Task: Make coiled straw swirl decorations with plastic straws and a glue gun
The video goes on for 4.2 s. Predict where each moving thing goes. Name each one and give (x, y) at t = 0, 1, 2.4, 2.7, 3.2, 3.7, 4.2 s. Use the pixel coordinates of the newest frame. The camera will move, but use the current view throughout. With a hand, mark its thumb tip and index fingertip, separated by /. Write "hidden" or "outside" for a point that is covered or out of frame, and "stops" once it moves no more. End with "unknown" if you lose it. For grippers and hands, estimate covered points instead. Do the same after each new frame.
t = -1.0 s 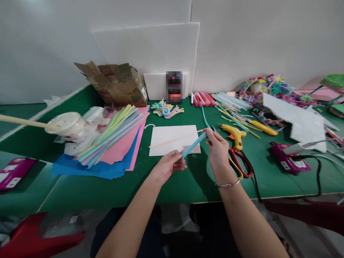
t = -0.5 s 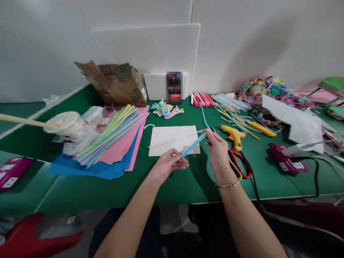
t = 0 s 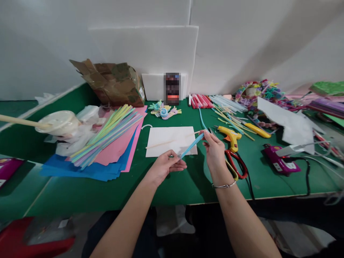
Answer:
light blue plastic straw: (191, 146) (177, 162) (193, 151) stops
left hand: (183, 155)/(176, 160) (179, 151)/(186, 163) (190, 164)/(185, 172) (190, 165)/(184, 170) stops
right hand: (204, 131)/(201, 132) (186, 140)/(183, 143) (204, 132)/(202, 133) stops

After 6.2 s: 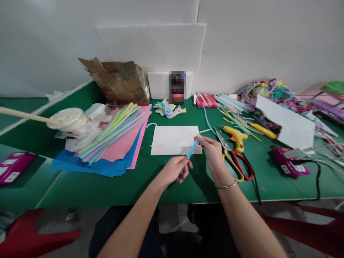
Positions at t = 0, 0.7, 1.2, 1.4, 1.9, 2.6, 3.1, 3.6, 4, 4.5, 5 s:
light blue plastic straw: (190, 152) (191, 148) (191, 147) (192, 148) (194, 149) (184, 136) (185, 146) (182, 155) stops
pale peach plastic straw: (181, 138) (181, 138) (181, 138) (181, 138) (181, 138) (181, 138) (181, 138) (174, 134) (203, 137) (183, 142) (175, 163)
left hand: (188, 158)/(190, 168) (183, 157)/(186, 166) (180, 155)/(187, 159) (183, 157)/(189, 152) (184, 158)/(187, 159) (175, 149)/(175, 150) (156, 148)/(158, 145) (164, 146)/(165, 147) (167, 146)/(167, 146) (170, 142)/(173, 137) (169, 140)/(177, 140)
right hand: (197, 137)/(194, 139) (201, 134)/(199, 136) (203, 133)/(200, 135) (204, 133)/(201, 135) (205, 133)/(203, 134) (197, 134)/(192, 134) (183, 144)/(184, 144) (186, 139)/(181, 142) (212, 130)/(206, 134) (193, 136)/(188, 140) (178, 147)/(175, 157)

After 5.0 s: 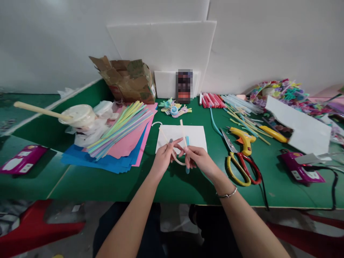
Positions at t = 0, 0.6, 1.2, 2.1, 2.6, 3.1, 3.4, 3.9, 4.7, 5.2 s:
pale peach plastic straw: (181, 163) (176, 163) (204, 152) (184, 150) (197, 140) (197, 141) (193, 143) (188, 150) (194, 159) (194, 164)
left hand: (175, 139)/(183, 140) (176, 140)/(183, 151) (174, 140)/(197, 144) (199, 161)/(200, 159) outside (214, 235)/(215, 231) outside (189, 151)/(194, 157) (182, 150)/(178, 135) (185, 153)/(182, 138)
right hand: (184, 146)/(180, 156) (192, 140)/(189, 148) (218, 131)/(211, 139) (199, 139)/(194, 145) (210, 132)/(203, 135) (210, 132)/(203, 135) (205, 133)/(199, 139) (188, 147)/(191, 154) (193, 143)/(189, 149) (182, 158)/(183, 160)

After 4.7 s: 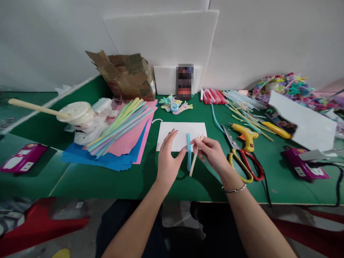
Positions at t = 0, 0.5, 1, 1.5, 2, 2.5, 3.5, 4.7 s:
pale peach plastic straw: (195, 156) (196, 161) (216, 205) (198, 180) (196, 160) (190, 163) (193, 162) (195, 150)
left hand: (183, 147)/(179, 131) (186, 150)/(183, 134) (179, 145)/(176, 134) (176, 141)/(178, 136) (193, 150)/(195, 159) (201, 158)/(196, 167) (194, 151)/(198, 160) (194, 149)/(192, 164)
right hand: (195, 140)/(190, 147) (183, 155)/(184, 157) (188, 217)/(183, 221) (182, 165)/(172, 163) (198, 135)/(191, 142) (191, 138)/(185, 142) (194, 138)/(187, 141) (207, 132)/(202, 136)

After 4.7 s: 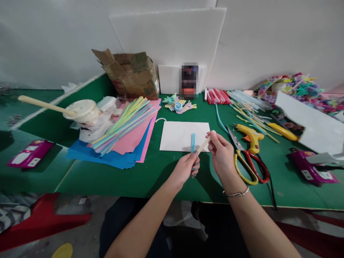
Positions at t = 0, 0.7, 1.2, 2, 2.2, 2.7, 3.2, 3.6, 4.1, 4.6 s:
pale peach plastic straw: (200, 150) (205, 148) (205, 148) (205, 147) (205, 147) (205, 147) (206, 147) (206, 147) (206, 149) (194, 159)
left hand: (198, 149)/(196, 164) (198, 152)/(201, 159) (203, 161)/(200, 150) (199, 157)/(197, 158) (197, 158)/(197, 159) (197, 157)/(193, 161) (198, 158)/(192, 161) (198, 158)/(192, 162) (202, 159)/(197, 167) (197, 152)/(199, 159)
right hand: (212, 132)/(207, 135) (219, 129)/(215, 131) (220, 129)/(216, 131) (219, 129)/(216, 131) (220, 129)/(217, 131) (222, 129)/(219, 130) (222, 129)/(218, 131) (222, 129)/(219, 130) (223, 128)/(218, 130) (198, 138)/(194, 138)

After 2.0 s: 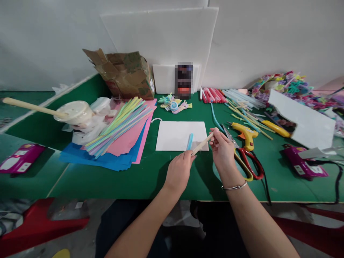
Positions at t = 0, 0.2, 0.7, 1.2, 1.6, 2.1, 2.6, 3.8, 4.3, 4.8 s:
pale peach plastic straw: (200, 146) (200, 146) (201, 146) (201, 146) (201, 146) (202, 148) (190, 159) (191, 161) (203, 149) (200, 148)
left hand: (195, 157)/(193, 157) (193, 157)/(193, 158) (193, 157)/(189, 160) (194, 157)/(188, 161) (194, 157)/(189, 161) (198, 158)/(193, 166) (193, 151)/(195, 159) (192, 154)/(194, 162) (199, 158)/(199, 169) (200, 159)/(199, 148)
right hand: (214, 128)/(211, 130) (215, 128)/(212, 130) (216, 128)/(213, 129) (217, 127)/(213, 130) (217, 128)/(214, 129) (217, 127)/(213, 129) (193, 138)/(189, 138) (193, 138)/(188, 141) (217, 127)/(214, 130) (215, 128)/(212, 131)

